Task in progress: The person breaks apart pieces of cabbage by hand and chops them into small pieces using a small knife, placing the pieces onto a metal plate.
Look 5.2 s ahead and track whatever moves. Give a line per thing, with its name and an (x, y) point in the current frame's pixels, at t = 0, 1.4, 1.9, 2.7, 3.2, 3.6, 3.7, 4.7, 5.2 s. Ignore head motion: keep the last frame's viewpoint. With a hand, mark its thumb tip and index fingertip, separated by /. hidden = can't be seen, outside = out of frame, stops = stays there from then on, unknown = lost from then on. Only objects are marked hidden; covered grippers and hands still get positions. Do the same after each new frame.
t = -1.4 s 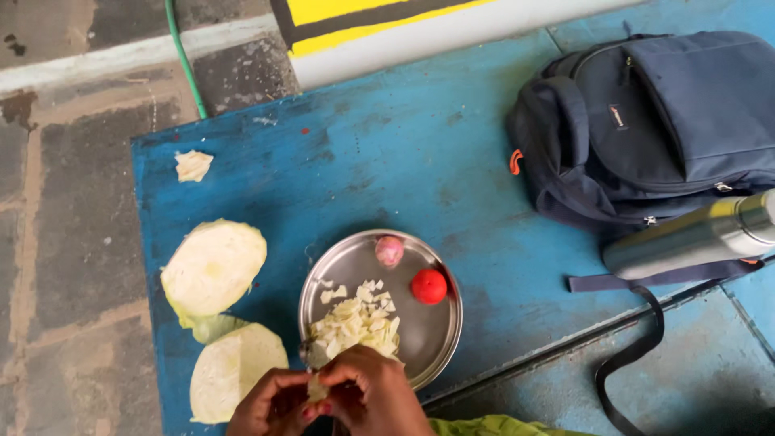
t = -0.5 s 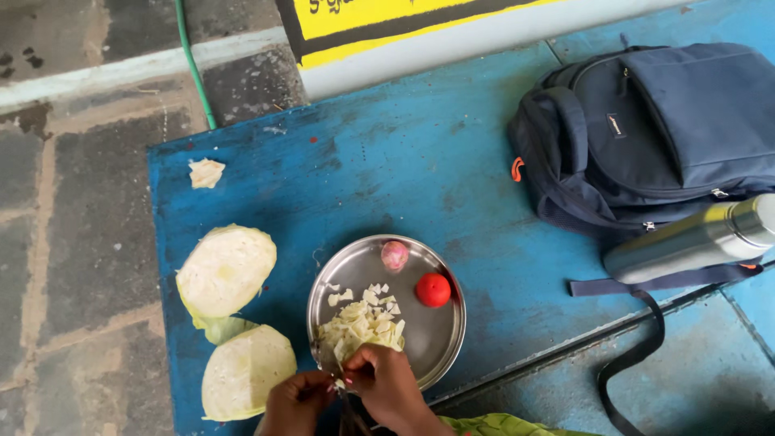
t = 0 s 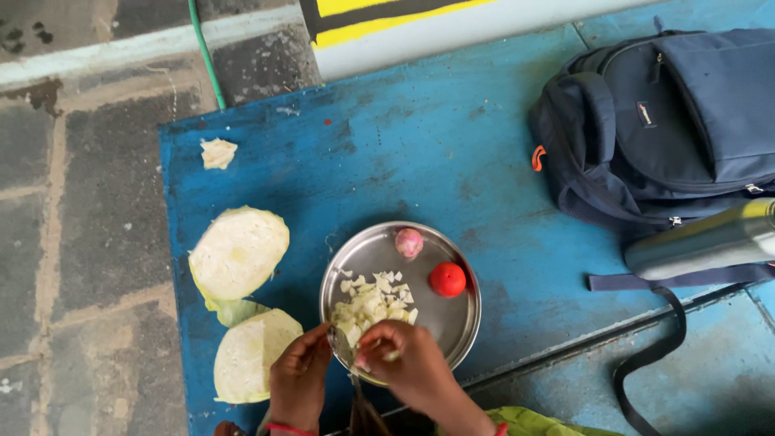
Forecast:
large cabbage chunk: (254, 355) (277, 361) (231, 401) (315, 430) (308, 427) (311, 395) (308, 387) (287, 333) (287, 293)
left hand: (326, 345)/(328, 327) (282, 356)/(258, 344) (209, 399)/(203, 388) (304, 404)/(313, 388) (306, 408)/(281, 385) (317, 383)/(292, 364) (313, 370)/(292, 350) (289, 334)/(268, 312) (291, 296)/(272, 278)
right hand: (361, 364)/(362, 351) (400, 346)/(406, 302) (405, 336)/(402, 319) outside/(345, 369) (353, 416)/(340, 358) (360, 361)/(344, 333) (361, 346)/(345, 325) (336, 326)/(316, 285) (340, 291)/(324, 258)

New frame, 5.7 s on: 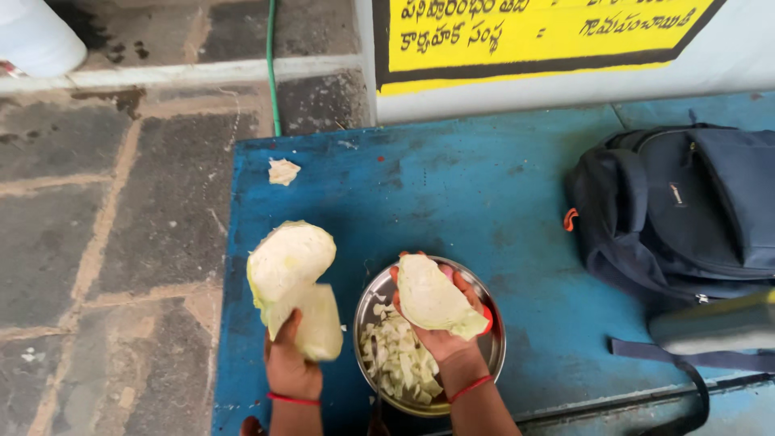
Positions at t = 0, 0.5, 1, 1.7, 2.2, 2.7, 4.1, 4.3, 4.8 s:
large cabbage chunk: (310, 322) (284, 400) (270, 390) stops
cabbage wedge: (436, 298) (437, 408) (382, 415) (340, 392) (343, 384) (337, 366) (341, 393) (343, 386) (340, 350)
left hand: (295, 317)/(290, 301) (312, 372)/(287, 359) (370, 411)/(378, 382) (332, 393)/(327, 370) (358, 399)/(332, 364) (355, 377)/(331, 354) (354, 400)/(333, 371) (358, 395)/(336, 370) (359, 361)/(332, 345)
right hand: (459, 273)/(423, 258) (461, 357)/(398, 363) (446, 353)/(419, 361) (389, 409)/(383, 389) (391, 404)/(382, 379) (383, 390)/(378, 363) outside/(367, 376) (370, 431)/(370, 376) (376, 384)/(373, 347)

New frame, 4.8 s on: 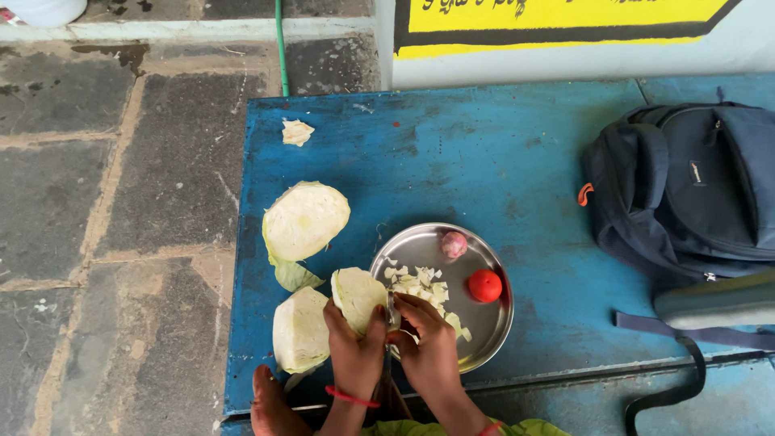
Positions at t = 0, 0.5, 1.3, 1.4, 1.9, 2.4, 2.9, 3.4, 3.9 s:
cabbage wedge: (361, 300) (344, 304) (328, 324) (338, 336) (368, 339) (365, 308) (357, 299) (333, 303) (331, 307)
left hand: (380, 311)/(353, 296) (367, 309)/(343, 301) (333, 327)/(324, 315) (349, 338)/(336, 321) (382, 347)/(368, 332) (380, 315)/(360, 307) (373, 304)/(350, 302) (348, 304)/(335, 301) (337, 305)/(329, 297)
right hand: (395, 334)/(394, 299) (400, 333)/(399, 307) (410, 318)/(411, 308) (400, 354)/(403, 318) (390, 386)/(392, 322) (404, 344)/(396, 300) (395, 334)/(389, 308) (422, 309)/(419, 290) (431, 291)/(431, 285)

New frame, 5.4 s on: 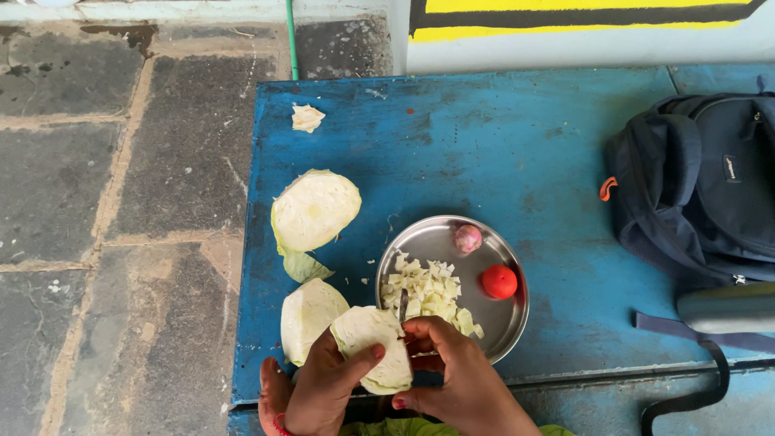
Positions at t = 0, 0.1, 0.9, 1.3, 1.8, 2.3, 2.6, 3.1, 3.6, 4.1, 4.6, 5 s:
cabbage wedge: (373, 348) (373, 349) (382, 352) (386, 353) (385, 354) (381, 340) (384, 321) (374, 287) (366, 298) (345, 333) (381, 353) (378, 314)
left hand: (378, 347)/(375, 319) (378, 349)/(374, 318) (389, 329)/(378, 313) (394, 332)/(384, 317) (391, 332)/(383, 317) (385, 318)/(369, 302) (383, 300)/(364, 283) (373, 264)/(360, 252) (370, 279)/(356, 273) (345, 305)/(331, 292) (377, 331)/(365, 316) (377, 294)/(363, 284)
right hand: (392, 404)/(397, 328) (392, 406)/(397, 327) (401, 426)/(394, 326) (400, 423)/(405, 332) (411, 404)/(403, 336) (408, 389)/(401, 325) (414, 363)/(405, 311) (395, 327)/(405, 284) (410, 334)/(406, 303) (416, 328)/(419, 296) (402, 407)/(392, 337) (412, 351)/(401, 301)

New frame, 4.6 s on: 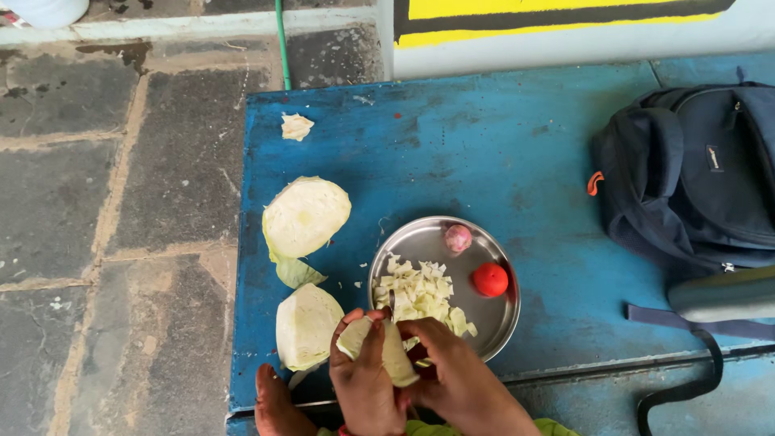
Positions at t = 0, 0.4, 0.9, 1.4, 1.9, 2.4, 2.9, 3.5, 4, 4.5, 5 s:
cabbage wedge: (379, 346) (375, 309) (369, 288) (353, 330) (385, 352) (389, 347) (388, 353) (382, 313) (372, 292) stops
left hand: (375, 325)/(363, 311) (374, 290)/(361, 281) (372, 273)/(363, 267) (341, 310)/(344, 296) (355, 335)/(365, 320) (357, 333)/(367, 317) (356, 329)/(367, 326) (354, 296)/(363, 291) (350, 277)/(359, 275) (354, 282)/(363, 282) (347, 277)/(357, 276)
right hand: (400, 398)/(389, 330) (410, 344)/(398, 295) (402, 327)/(397, 299) (418, 322)/(418, 290) (403, 398)/(389, 324) (410, 383)/(394, 321) (409, 396)/(392, 323) (406, 351)/(398, 291) (404, 327)/(394, 283) (402, 332)/(390, 301) (419, 297)/(418, 270)

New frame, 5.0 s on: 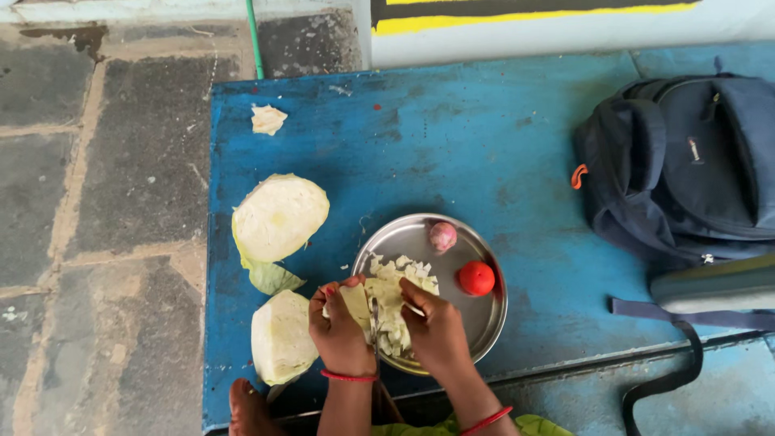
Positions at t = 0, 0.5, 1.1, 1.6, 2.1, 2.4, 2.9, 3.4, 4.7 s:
cabbage wedge: (352, 306) (370, 367) (375, 342) (373, 317) (371, 320) (363, 318) (356, 325) (354, 373) (380, 356)
left hand: (329, 289)/(340, 287) (341, 335)/(351, 334) (343, 325)/(359, 320) (346, 302)/(358, 303) (340, 306)/(361, 299) (382, 340)/(361, 287) (372, 331)/(366, 314) (365, 396)/(369, 339) (378, 379)/(382, 330)
right hand: (405, 307)/(403, 280) (389, 432)/(381, 334) (399, 372)/(384, 315) (407, 345)/(385, 302) (396, 338)/(389, 303) (392, 339)/(386, 305) (392, 331)/(384, 311) (401, 372)/(394, 315) (403, 382)/(385, 327)

